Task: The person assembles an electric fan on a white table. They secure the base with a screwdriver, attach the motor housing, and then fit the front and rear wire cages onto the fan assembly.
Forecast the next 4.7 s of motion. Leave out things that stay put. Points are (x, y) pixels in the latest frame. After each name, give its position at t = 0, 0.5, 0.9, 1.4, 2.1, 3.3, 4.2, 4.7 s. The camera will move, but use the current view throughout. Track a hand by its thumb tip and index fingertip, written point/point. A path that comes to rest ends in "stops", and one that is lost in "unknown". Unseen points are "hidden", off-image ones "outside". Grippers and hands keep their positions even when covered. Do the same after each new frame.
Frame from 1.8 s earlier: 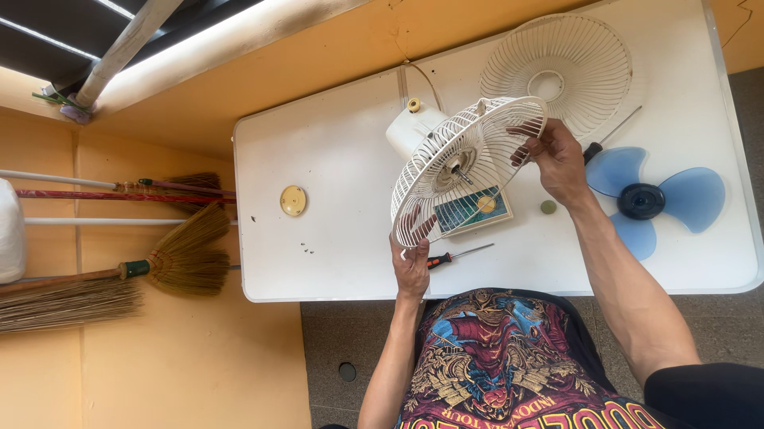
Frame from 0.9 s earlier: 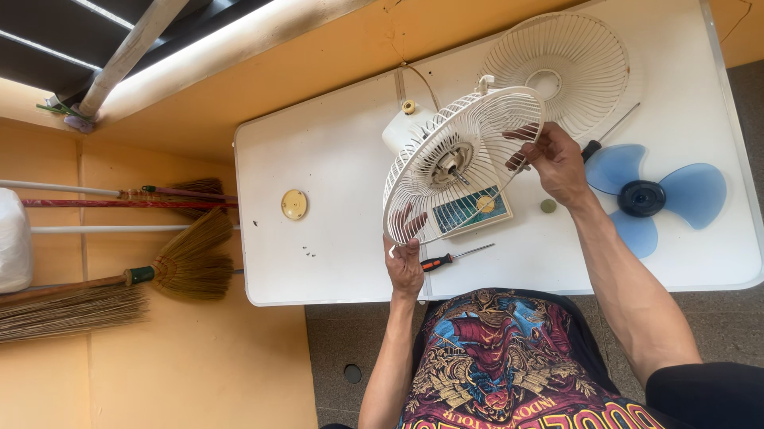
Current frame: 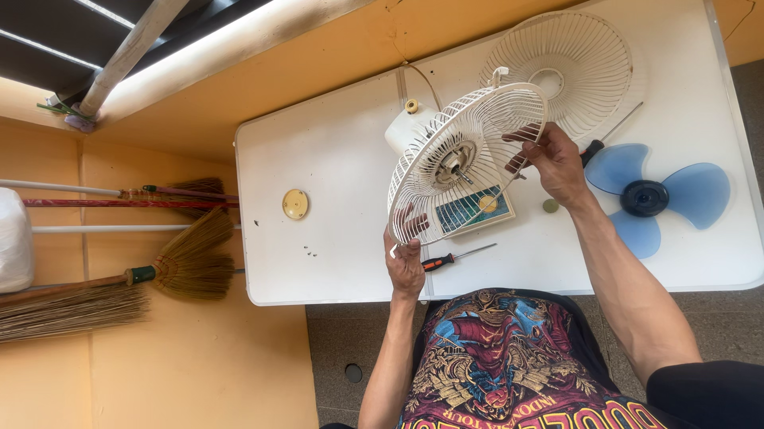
white front wire fan cage with solid hub: (463, 163) (459, 168) (502, 222) (397, 281) (339, 225) (352, 219) (365, 217) (365, 217)
cream rear wire fan cage with open hub: (555, 74) (555, 74) (555, 74) (555, 74) (599, 71) (508, 168) (465, 159) (467, 160)
left hand: (413, 243)/(403, 213) (415, 240)/(398, 215) (441, 268)/(411, 243) (369, 315)/(359, 299) (351, 271)/(345, 264) (355, 261)/(361, 255) (376, 247)/(372, 230) (411, 216)/(390, 191)
right hand: (524, 143)/(519, 132) (529, 147)/(522, 134) (545, 183)/(542, 160) (608, 93)/(631, 86) (650, 121)/(666, 101) (589, 136)/(596, 124) (534, 105)/(535, 92) (530, 101)/(535, 91)

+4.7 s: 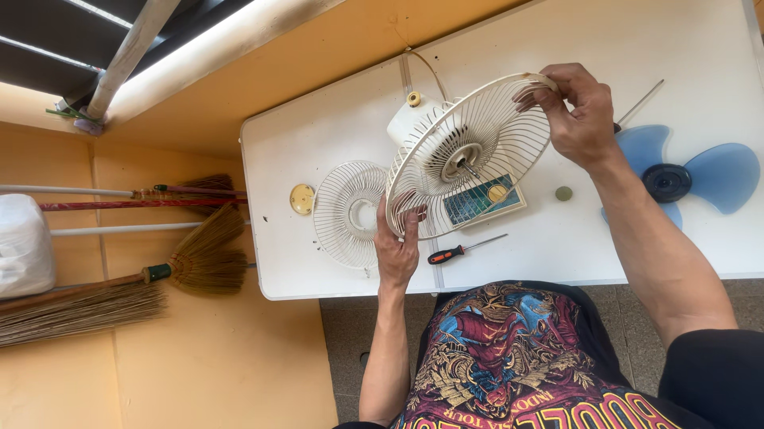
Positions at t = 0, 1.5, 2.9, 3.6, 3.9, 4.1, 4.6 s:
left hand: (414, 215)/(392, 190) (417, 211)/(403, 191) (438, 134)/(442, 106) stops
right hand: (533, 92)/(538, 81) (474, 160)/(555, 69) (475, 153)/(554, 65) (478, 153)/(546, 64) (478, 152)/(542, 66) (478, 152)/(550, 73) (479, 148)/(548, 75)

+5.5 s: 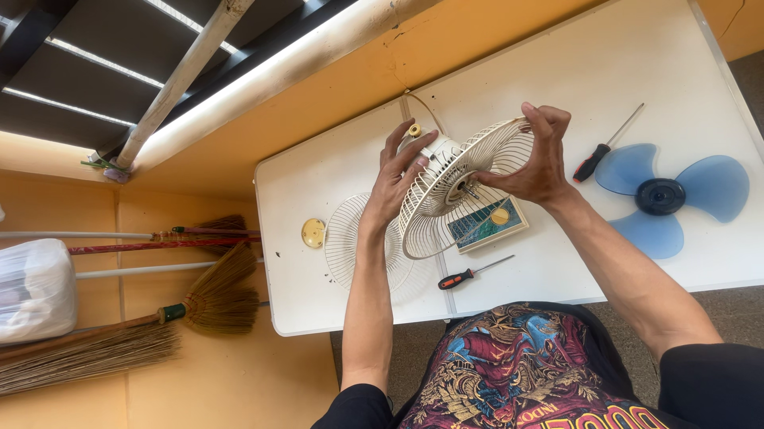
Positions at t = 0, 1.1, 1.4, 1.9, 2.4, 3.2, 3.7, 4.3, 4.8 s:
left hand: (427, 160)/(434, 138) (421, 200)/(435, 142) (430, 192)/(434, 144) (430, 194)/(439, 148) (429, 194)/(437, 146) (412, 178)/(433, 144) (378, 203)/(408, 145) (414, 219)/(408, 156) (413, 221)/(409, 161)
right hand: (472, 176)/(526, 109) (466, 182)/(509, 96) (459, 192)/(513, 93) (462, 198)/(510, 99) (457, 193)/(506, 117) (511, 110)/(524, 110) (507, 107)/(522, 107) (501, 106)/(516, 106) (491, 123)/(516, 110)

